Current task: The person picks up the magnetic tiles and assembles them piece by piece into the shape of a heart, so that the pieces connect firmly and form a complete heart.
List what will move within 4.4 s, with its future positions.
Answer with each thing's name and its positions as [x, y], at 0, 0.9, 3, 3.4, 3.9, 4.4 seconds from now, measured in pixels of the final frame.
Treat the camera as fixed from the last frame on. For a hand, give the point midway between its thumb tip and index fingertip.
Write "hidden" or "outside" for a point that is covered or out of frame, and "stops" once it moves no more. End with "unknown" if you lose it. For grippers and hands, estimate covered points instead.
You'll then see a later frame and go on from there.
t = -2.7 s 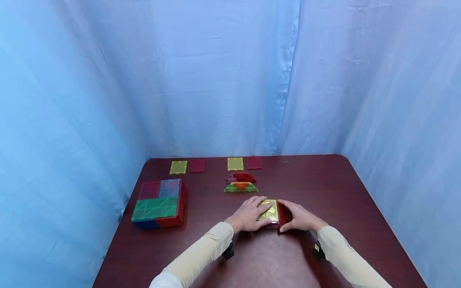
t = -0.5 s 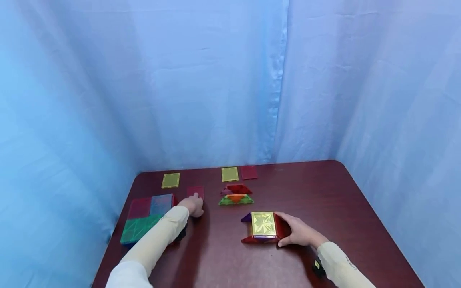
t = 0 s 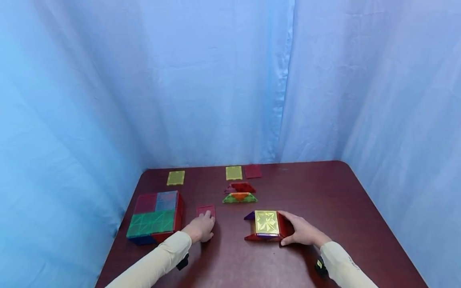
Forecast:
red and purple trapezoid tile assembly: [269, 229] [269, 230] [262, 231] [261, 231] [280, 226] [288, 220]
yellow square tile: [267, 222] [267, 222] [265, 222] [264, 221] [284, 211] [302, 218]
red square tile: [209, 200] [230, 220] [248, 226] [248, 226] [266, 214] hidden
multicolored square tile box: [156, 215] [156, 215] [156, 215] [157, 216] [174, 225] [202, 234]
right hand: [281, 224] [282, 224] [261, 226] [258, 228] [278, 209] [293, 202]

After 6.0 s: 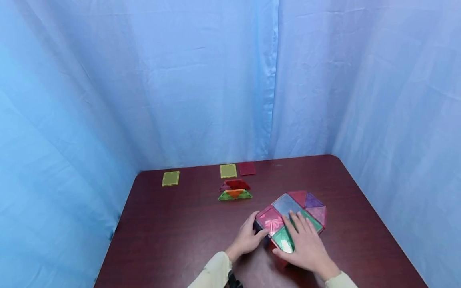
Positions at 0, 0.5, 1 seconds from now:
red and purple trapezoid tile assembly: [310, 204] [329, 184] [329, 182]
multicolored square tile box: [288, 222] [308, 203] [307, 201]
left hand: [267, 218] [280, 203] [222, 200]
right hand: [281, 229] [305, 205] [296, 199]

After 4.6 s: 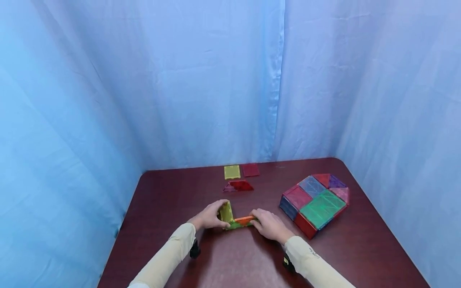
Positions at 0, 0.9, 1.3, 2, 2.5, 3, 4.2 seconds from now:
red trapezoid tile panel: [238, 186] [238, 186] [237, 185] [243, 194] [242, 200] stops
right hand: [252, 220] [249, 200] [246, 182] [252, 192] [249, 200] [247, 201] unknown

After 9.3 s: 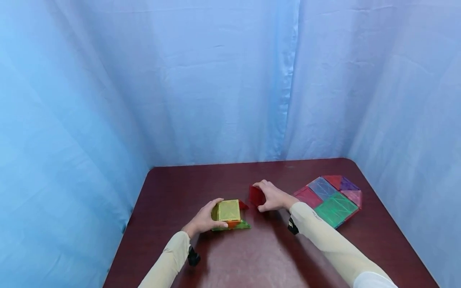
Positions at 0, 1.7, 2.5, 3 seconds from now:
red and purple trapezoid tile assembly: [345, 187] [342, 185] [306, 184] [292, 184]
multicolored square tile box: [324, 202] [320, 207] [291, 215] [281, 216]
yellow square tile: [215, 213] hidden hidden [245, 220]
green and orange trapezoid tile panel: [232, 226] [242, 226] [239, 195] [252, 202]
yellow square tile: [229, 210] [239, 211] hidden hidden
red square tile: [257, 197] [251, 214] hidden hidden
left hand: [229, 210] [252, 215] [242, 179] [254, 189]
right hand: [259, 196] [357, 182] [314, 183] [302, 183]

